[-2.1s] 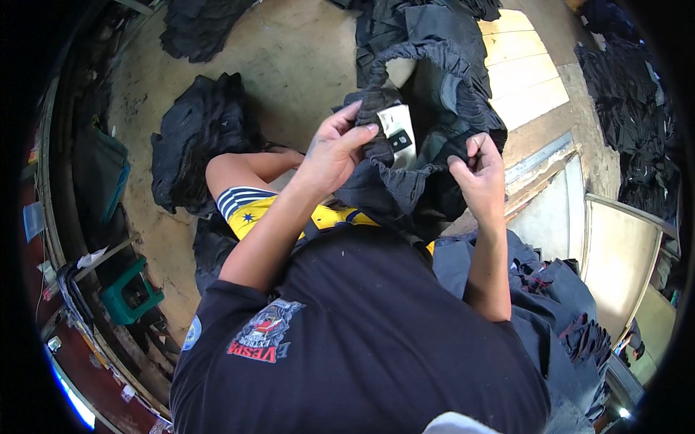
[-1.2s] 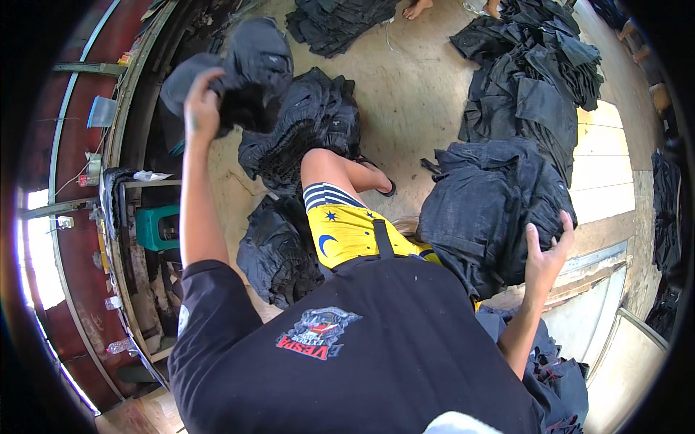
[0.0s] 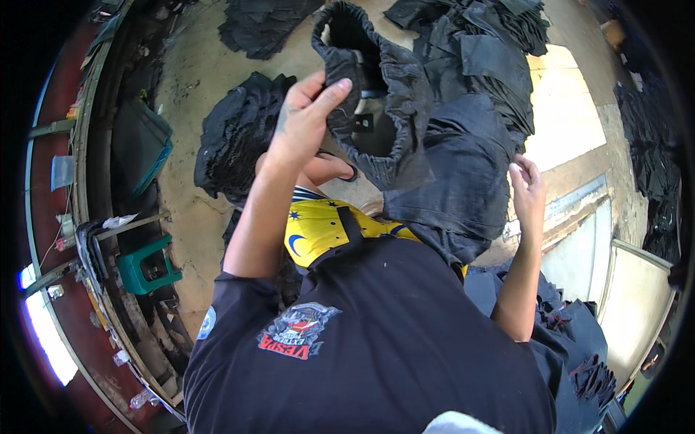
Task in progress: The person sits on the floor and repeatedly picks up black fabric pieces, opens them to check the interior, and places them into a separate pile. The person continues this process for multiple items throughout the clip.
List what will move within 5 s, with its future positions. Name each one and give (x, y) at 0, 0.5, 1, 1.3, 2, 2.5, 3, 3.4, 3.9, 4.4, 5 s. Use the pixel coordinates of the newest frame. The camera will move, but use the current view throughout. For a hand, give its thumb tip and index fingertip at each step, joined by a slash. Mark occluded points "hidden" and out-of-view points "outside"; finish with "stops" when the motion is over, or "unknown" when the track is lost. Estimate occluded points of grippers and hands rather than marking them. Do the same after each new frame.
black elastic-waist shorts: (378, 98) (141, 134) (248, 260) (256, 240) stops
black elastic-waist shorts: (462, 179) (462, 179) (462, 179) (457, 173) (443, 138) (422, 129) (413, 128) (412, 132) (299, 98) (179, 99) (258, 128)
black elastic-waist shorts: hidden hidden hidden hidden hidden hidden hidden hidden (451, 176) (451, 176) (465, 176)
left hand: (346, 82)/(357, 77) (110, 200)/(108, 187) (260, 299)/(258, 292) (260, 205)/(255, 196) (419, 133)/(422, 116) (396, 134)/(401, 109) (379, 126)/(381, 96) (373, 130)/(376, 100) (218, 50)/(226, 50) (179, 133)/(185, 118) (282, 149)/(260, 131)
right hand: (513, 166)/(517, 159) (510, 181)/(507, 185) (512, 173)/(503, 180) (512, 166)/(520, 170) (464, 201)/(463, 177) (433, 211)/(441, 166) (432, 208)/(443, 169) (434, 205)/(441, 162) (485, 177)/(487, 151) (512, 187)/(516, 187) (522, 178)/(513, 174)

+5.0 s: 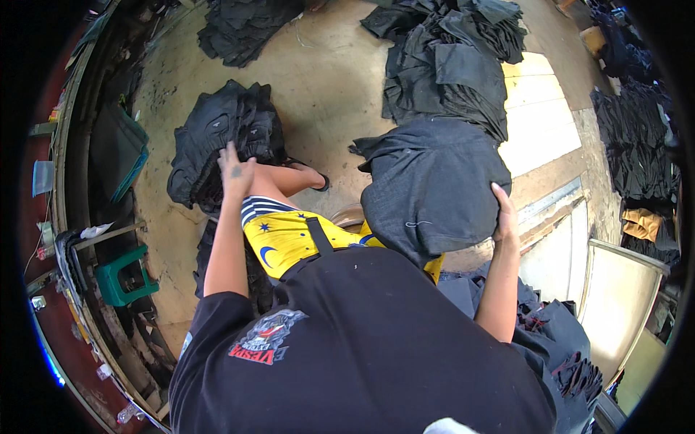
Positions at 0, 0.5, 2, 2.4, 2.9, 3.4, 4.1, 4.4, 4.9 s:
black elastic-waist shorts: (434, 184) (429, 173) (465, 166) (377, 152) (136, 99) (221, 134) (176, 126) (134, 118) (222, 138)
left hand: (254, 160)/(233, 142) (458, 165)/(421, 147) (436, 222)/(467, 185) (327, 155)/(342, 133) (99, 102)/(108, 84) (205, 198)/(207, 182) (119, 133)/(118, 118) (111, 128)/(112, 102) (311, 154)/(303, 141)
right hand: (493, 185)/(484, 181) (418, 207)/(439, 195) (491, 205)/(484, 204) (449, 193)/(461, 208) (446, 195)/(460, 203) (447, 193)/(461, 202) (449, 194)/(469, 183) (448, 191)/(468, 181) (442, 181)/(455, 165)

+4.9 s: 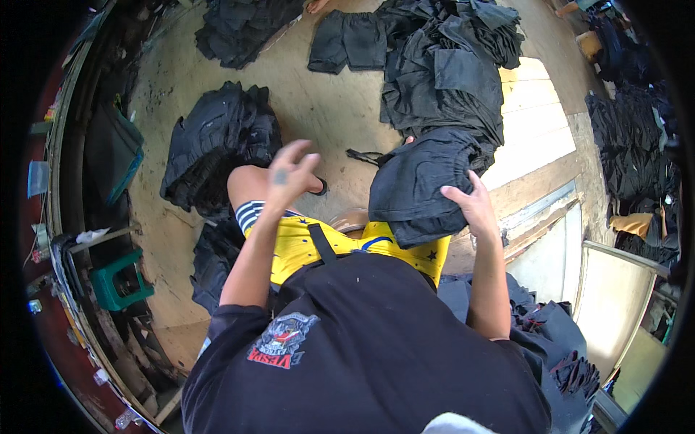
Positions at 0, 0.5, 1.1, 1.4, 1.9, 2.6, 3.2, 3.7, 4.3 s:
black elastic-waist shorts: (429, 182) (420, 170) (342, 152) (193, 108) (180, 140) (231, 144) (231, 144) (231, 144) hidden
black elastic-waist shorts: hidden hidden (426, 199) (424, 195) (420, 195) (417, 172) (413, 134) (205, 97) (186, 153)
left hand: (314, 160)/(304, 147) (402, 184)/(409, 169) (309, 149)/(311, 128) (131, 105)/(132, 80) (186, 201)/(194, 182) (408, 177)/(416, 169) (387, 177)/(400, 148) (141, 96)/(155, 71) (170, 186)/(175, 174)
right hand: (444, 188)/(456, 171) (436, 196)/(439, 178) (450, 191)/(452, 179) (453, 189)/(452, 179) (450, 186)/(450, 177) (429, 192)/(421, 179) (451, 190)/(453, 168) (405, 195)/(403, 179) (414, 178)/(413, 174)

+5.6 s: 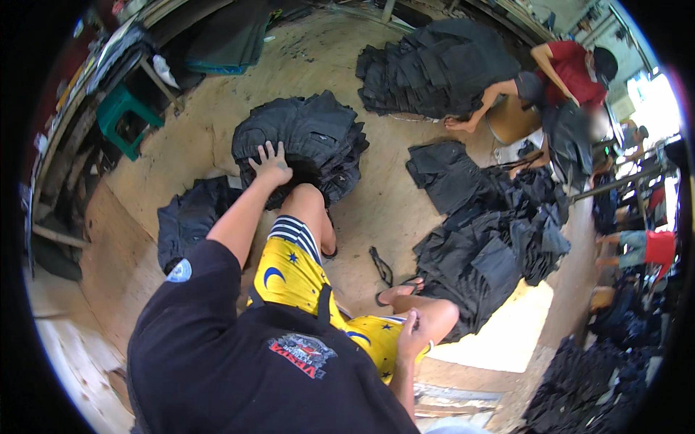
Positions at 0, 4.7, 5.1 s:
left hand: (293, 171)/(279, 143) (325, 179)/(315, 174) (302, 165)/(295, 164)
right hand: (413, 314)/(412, 311) (466, 299)/(460, 295) (488, 288)/(470, 286)

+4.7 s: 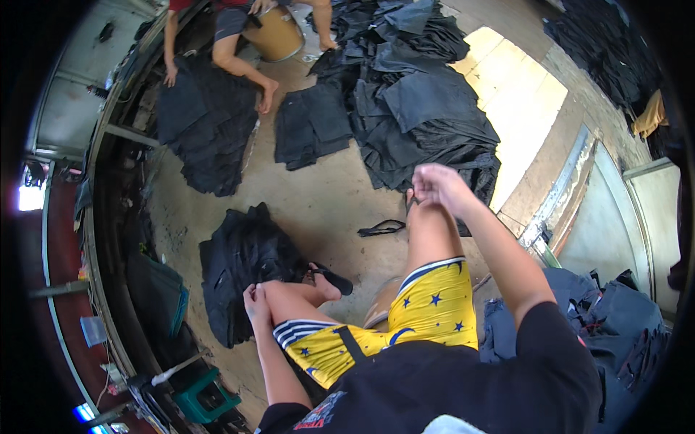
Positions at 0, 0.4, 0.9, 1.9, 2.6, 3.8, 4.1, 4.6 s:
stack of black shorts: (426, 109) (426, 109) (418, 106) (439, 250) (419, 309) (321, 391) stops
black elastic-waist shorts: hidden hidden hidden (435, 231) (427, 285) (181, 264) (232, 285) (235, 286)
black elastic-waist shorts: hidden hidden hidden hidden hidden (408, 290) (408, 290) (421, 259)
left hand: (261, 286)/(258, 289) (248, 300)/(248, 302) (243, 308)/(247, 311) (264, 291)/(263, 293) (393, 253)/(376, 232) (152, 298)/(155, 285) (244, 308)/(247, 308) (448, 299)/(438, 258)
right hand: (421, 183)/(415, 188) (444, 117)/(437, 135) (445, 103)/(440, 114) (567, 226)/(532, 213) (485, 213)/(489, 196) (435, 267)/(422, 234) (429, 265)/(425, 235) (490, 257)/(510, 270)

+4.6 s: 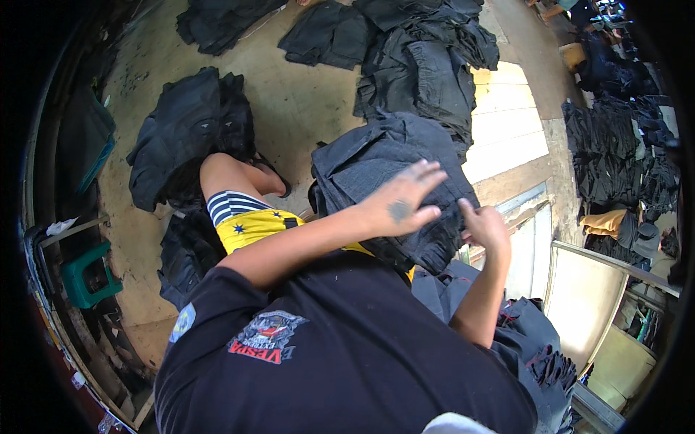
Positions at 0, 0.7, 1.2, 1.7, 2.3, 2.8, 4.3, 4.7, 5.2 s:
black elastic-waist shorts: (396, 179) (430, 166) (357, 142) (378, 140) (140, 177) (180, 273) stops
black elastic-waist shorts: hidden hidden hidden hidden (377, 182) (377, 182) (354, 125) (342, 162) (358, 138)
left hand: (430, 212)/(435, 173) (393, 137)/(421, 144) (337, 133)/(347, 125) (316, 95)/(341, 96) (115, 248)/(120, 225) (200, 251)/(195, 254) (327, 123)/(343, 114) (373, 181)/(380, 184) (299, 167)/(316, 147)
right hand: (460, 204)/(468, 225) (410, 182)/(407, 163) (391, 154)/(411, 120) (439, 128)/(428, 110) (376, 139)/(354, 132) (406, 153)/(412, 137) (419, 138)/(421, 122) (365, 155)/(360, 135) (417, 113)/(407, 102)

